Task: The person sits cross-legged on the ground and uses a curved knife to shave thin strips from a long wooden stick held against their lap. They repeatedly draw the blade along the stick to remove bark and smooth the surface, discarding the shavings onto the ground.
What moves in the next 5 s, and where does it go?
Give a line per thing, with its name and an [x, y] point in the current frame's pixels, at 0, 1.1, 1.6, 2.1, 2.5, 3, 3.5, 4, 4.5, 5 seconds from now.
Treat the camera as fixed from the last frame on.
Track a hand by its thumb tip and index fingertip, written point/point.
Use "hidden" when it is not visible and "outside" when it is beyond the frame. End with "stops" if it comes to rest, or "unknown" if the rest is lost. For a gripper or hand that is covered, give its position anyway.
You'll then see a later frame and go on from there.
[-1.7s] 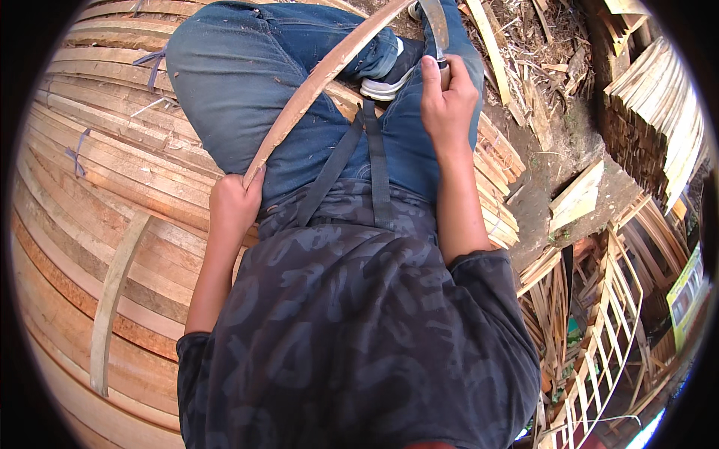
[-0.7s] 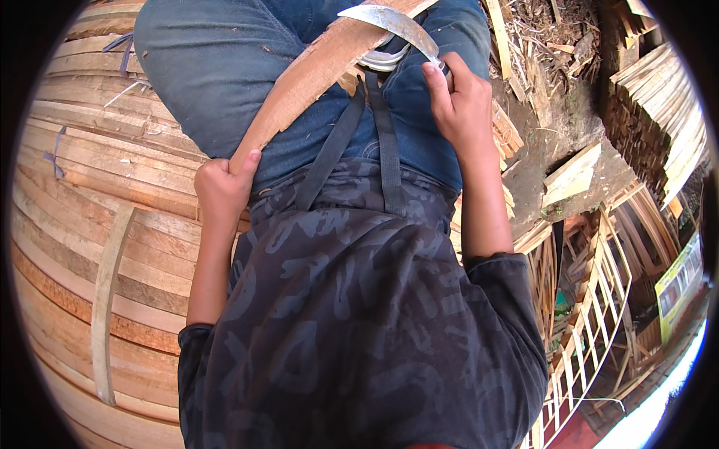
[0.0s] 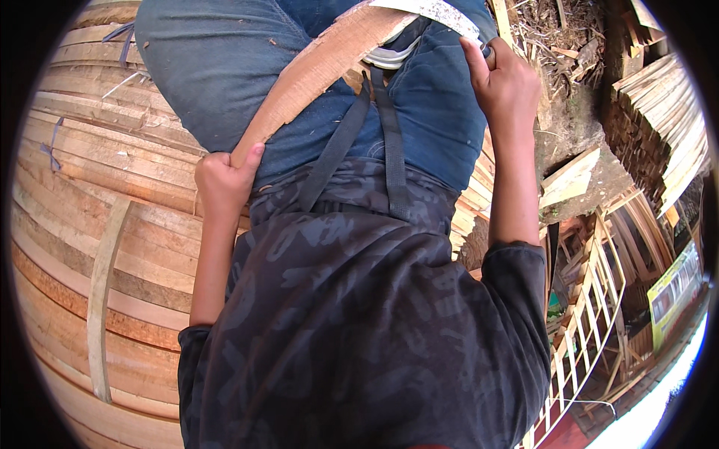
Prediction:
curved knife: [452, 18] [444, 31] [459, 21] [549, 15] [505, 30] [424, 35] [427, 36] [432, 27] [494, 13] [495, 37]
right hand: [461, 41]/[491, 60] [459, 61]/[485, 76] [462, 49]/[497, 70] [535, 30]/[549, 55] [497, 57]/[510, 73] [440, 79]/[453, 63] [444, 75]/[453, 64] [452, 60]/[461, 48] [493, 45]/[501, 37] [486, 69]/[513, 58]

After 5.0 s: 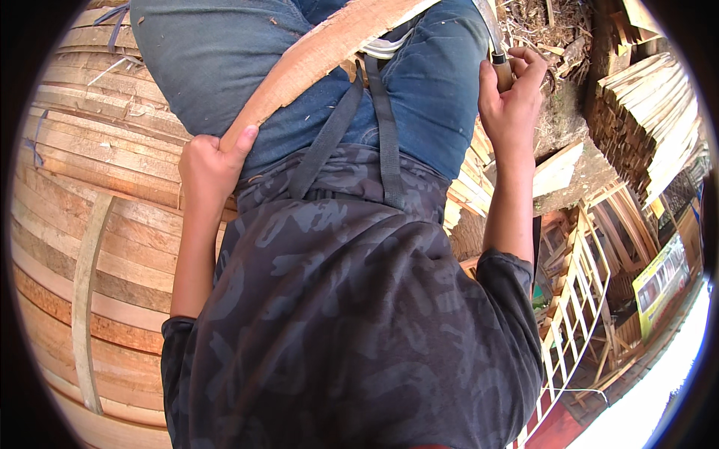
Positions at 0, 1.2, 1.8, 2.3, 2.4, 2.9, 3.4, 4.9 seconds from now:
curved knife: [493, 29] [439, 13] [546, 18] [458, 26] [458, 28] [474, 39] [453, 39] [475, 31]
left hand: [258, 127]/[217, 165] [261, 127]/[221, 167] [257, 126]/[218, 165] [241, 131]/[206, 168] [238, 132]/[202, 168] [233, 130]/[202, 170] [231, 131]/[203, 171] [229, 123]/[197, 159]
right hand: [483, 59]/[510, 50] [460, 48]/[471, 35] [541, 38]/[551, 35] [462, 61]/[475, 49] [465, 62]/[478, 49] [483, 81]/[496, 67] [470, 81]/[483, 66] [481, 70]/[495, 60]

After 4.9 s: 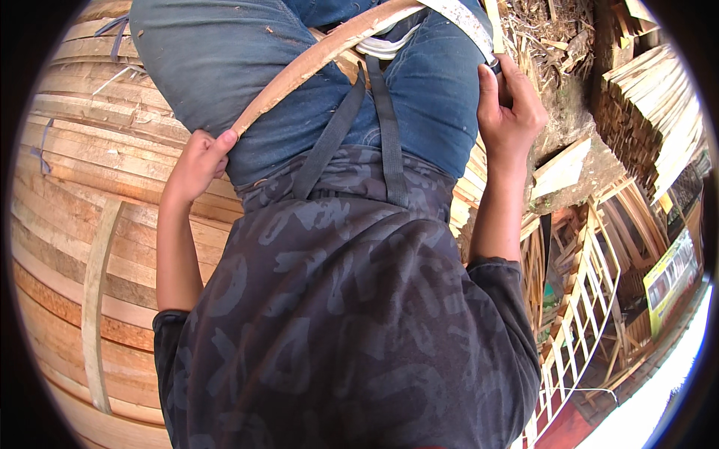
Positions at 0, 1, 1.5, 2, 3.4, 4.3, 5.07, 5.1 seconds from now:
long flat wooden stick: [319, 54] [311, 45] [304, 38] [304, 45] [307, 39] [314, 26] [320, 19] [319, 19]
curved knife: [472, 28] [471, 43] [442, 23] [560, 24] [508, 37] [519, 15] [405, 2] [401, 1]
left hand: [233, 128]/[204, 164] [222, 123]/[208, 153] [221, 116]/[203, 158] [223, 112]/[205, 154] [219, 115]/[202, 153] [224, 109]/[211, 149] [205, 123]/[191, 157] [205, 124]/[190, 156]
right hand: [480, 67]/[494, 56] [468, 78]/[481, 71] [444, 48]/[461, 43] [548, 34]/[556, 35] [500, 57]/[507, 54] [513, 16]/[520, 23] [418, 34]/[430, 30] [413, 33]/[426, 29]

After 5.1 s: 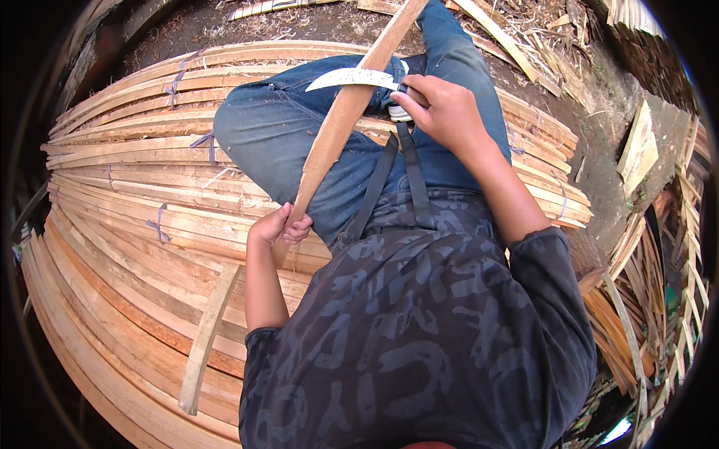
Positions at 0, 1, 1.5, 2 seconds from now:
curved knife: [377, 79] [385, 53] [391, 29] [370, 67]
left hand: [292, 201]/[288, 225] [316, 196]/[300, 225] stops
right hand: [397, 97]/[407, 88] [402, 66]/[411, 57] [408, 39]/[417, 31] [395, 78]/[401, 68]

